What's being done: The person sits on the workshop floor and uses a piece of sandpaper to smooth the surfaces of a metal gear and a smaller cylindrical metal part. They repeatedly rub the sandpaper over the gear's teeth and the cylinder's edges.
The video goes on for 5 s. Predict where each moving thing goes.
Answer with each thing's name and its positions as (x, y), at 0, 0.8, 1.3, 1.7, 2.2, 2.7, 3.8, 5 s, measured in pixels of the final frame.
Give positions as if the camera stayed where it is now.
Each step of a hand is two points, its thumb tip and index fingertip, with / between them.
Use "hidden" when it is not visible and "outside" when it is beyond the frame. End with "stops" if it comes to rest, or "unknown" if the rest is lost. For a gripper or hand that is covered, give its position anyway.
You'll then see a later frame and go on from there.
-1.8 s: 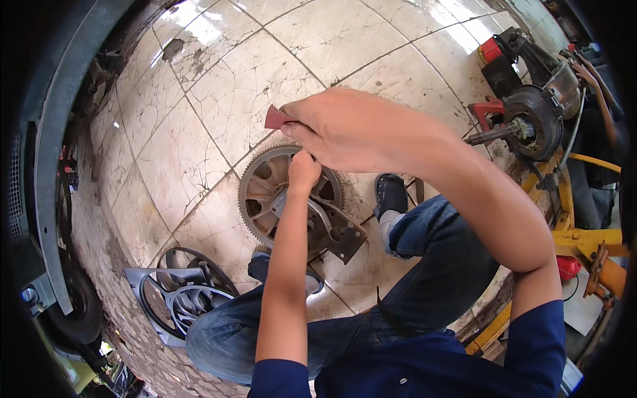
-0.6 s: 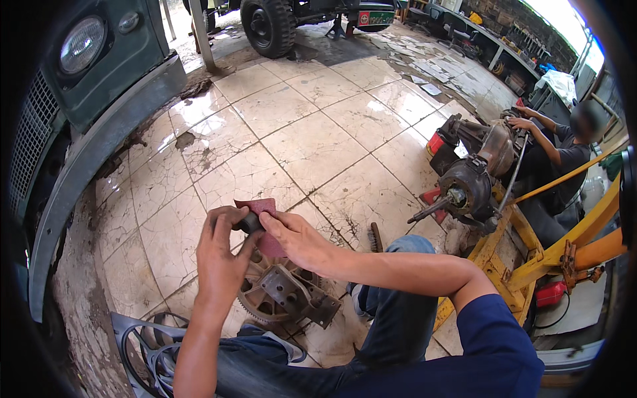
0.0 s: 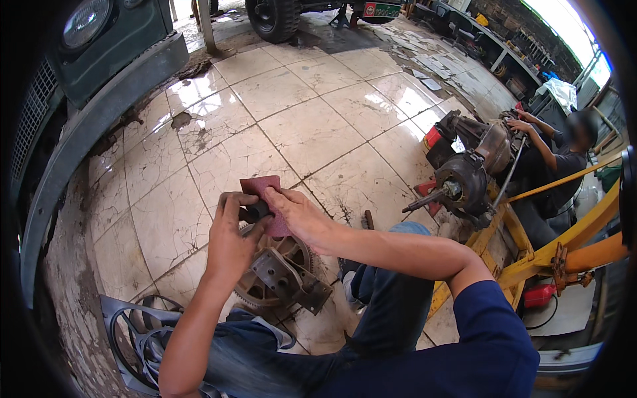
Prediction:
small dark metal cylinder: (255, 211) (244, 204) (232, 203) (242, 197) (256, 206) (262, 211) (250, 201) (251, 207)
left hand: (266, 222)/(251, 202) (254, 214)/(246, 191) (238, 203)/(237, 183) (246, 204)/(233, 184) (262, 216)/(239, 169) (271, 219)/(244, 167) (257, 214)/(235, 164) (254, 220)/(228, 160)
right hand: (267, 185)/(250, 201) (273, 177)/(256, 193) (262, 190)/(257, 202) (266, 202)/(253, 187) (267, 203)/(253, 188) (269, 202)/(256, 189) (270, 198)/(253, 186) (264, 206)/(248, 191)

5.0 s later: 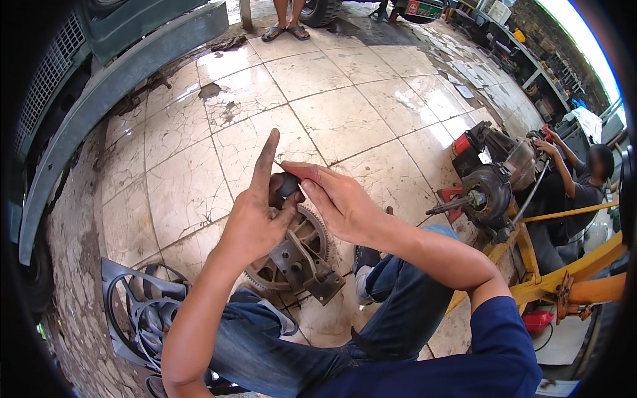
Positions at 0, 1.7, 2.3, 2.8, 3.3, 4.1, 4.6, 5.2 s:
red sandpaper piece: (303, 171) (305, 178) (310, 186) (320, 159) (303, 177) (302, 192) (271, 207) (293, 197)
small dark metal cylinder: (287, 185) (282, 186) (295, 186) (306, 190) (306, 203) (312, 223) (308, 222) (303, 220)
left hand: (286, 200)/(269, 131) (292, 210)/(260, 128) (290, 204)/(267, 132) (310, 222)/(304, 143) (322, 257)/(346, 229) (293, 260)/(331, 242) (288, 253)/(308, 237) (292, 259)/(323, 250)
right hand: (303, 186)/(287, 167) (309, 185)/(288, 169) (308, 193)/(290, 153) (317, 208)/(294, 175) (315, 221)/(287, 190) (323, 218)/(277, 194) (305, 221)/(275, 208) (320, 216)/(286, 198)

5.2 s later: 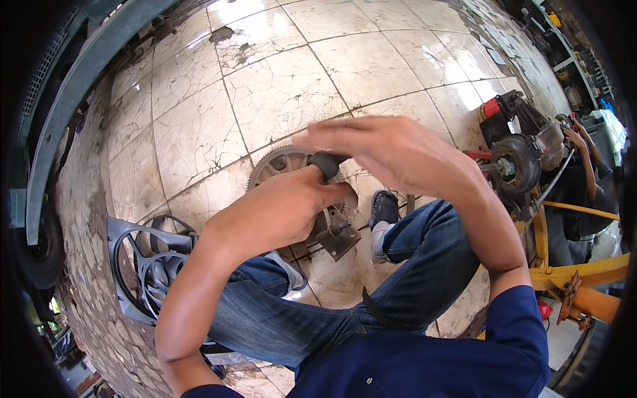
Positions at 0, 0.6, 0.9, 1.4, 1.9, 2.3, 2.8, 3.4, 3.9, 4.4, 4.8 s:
red sandpaper piece: (314, 137) (320, 195) (325, 220) (333, 214) (329, 216) (314, 195) (294, 165) (302, 178) (300, 176) (301, 166) (303, 163)
small dark metal cylinder: (323, 165) (330, 232) (330, 257) (339, 252) (338, 252) (289, 202) hidden hidden hidden hidden hidden
left hand: (308, 211)/(345, 203) (331, 297)/(378, 260) (331, 323)/(377, 286) (338, 320)/(382, 276) (337, 320)/(386, 279) (281, 254)/(343, 236) (299, 212)/(327, 204) (294, 217)/(316, 216) (297, 220)/(319, 217) (302, 220)/(328, 216) (312, 220)/(331, 211)
right hand: (346, 162)/(305, 138) (338, 247)/(313, 215) (333, 267)/(313, 234) (339, 250)/(318, 228) (336, 262)/(319, 228) (340, 201)/(298, 158) (329, 179)/(288, 157) (321, 187)/(288, 169) (312, 191)/(289, 169) (312, 181)/(296, 168) (311, 179)/(298, 169)

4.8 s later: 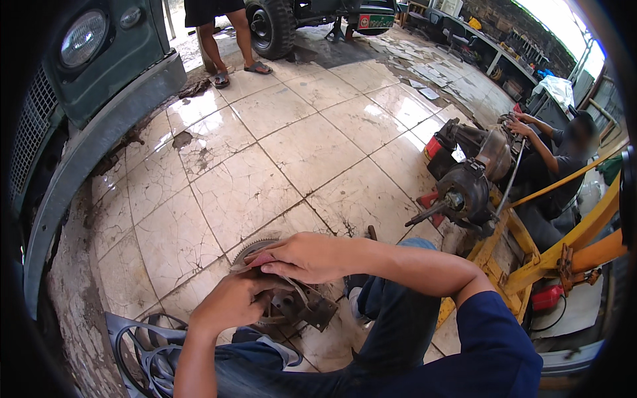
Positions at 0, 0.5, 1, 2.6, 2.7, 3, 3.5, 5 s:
left hand: (276, 301)/(290, 292) (285, 300)/(282, 289) (279, 290)/(271, 282) (280, 298)/(278, 288) (278, 298)/(275, 288) (260, 295)/(277, 286) (248, 303)/(286, 289) (263, 300)/(286, 287)
right hand: (266, 272)/(257, 266) (266, 271)/(253, 265) (261, 266)/(249, 260) (258, 271)/(248, 265) (256, 270)/(246, 264) (259, 270)/(245, 262) (264, 269)/(249, 263) (265, 270)/(250, 263)

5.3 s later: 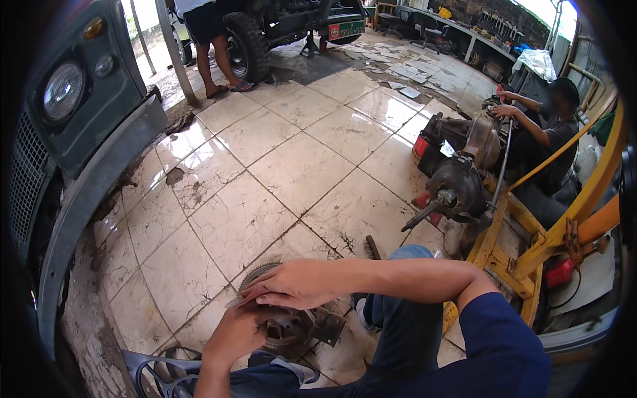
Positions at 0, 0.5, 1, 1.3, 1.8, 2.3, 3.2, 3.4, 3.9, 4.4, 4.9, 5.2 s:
left hand: (266, 326)/(289, 313) (258, 323)/(278, 310) (257, 332)/(287, 319) (252, 327)/(281, 316) (257, 325)/(277, 321) (263, 326)/(281, 322) (276, 331)/(289, 319) (283, 330)/(292, 318) (287, 327)/(286, 316) (292, 329)/(290, 311) (290, 325)/(289, 308) (294, 327)/(291, 314)

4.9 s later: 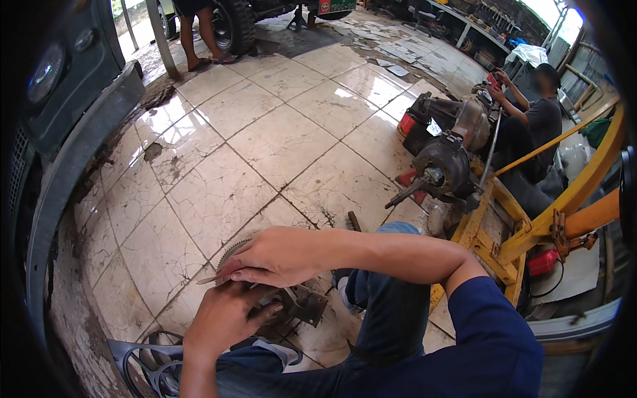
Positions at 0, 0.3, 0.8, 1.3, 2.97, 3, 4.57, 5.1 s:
left hand: (270, 308)/(268, 289) (274, 310)/(270, 296) (267, 305)/(263, 289) (272, 311)/(271, 296) (257, 295)/(248, 282) (261, 295)/(251, 282) (269, 305)/(263, 299) (261, 293)/(258, 287)

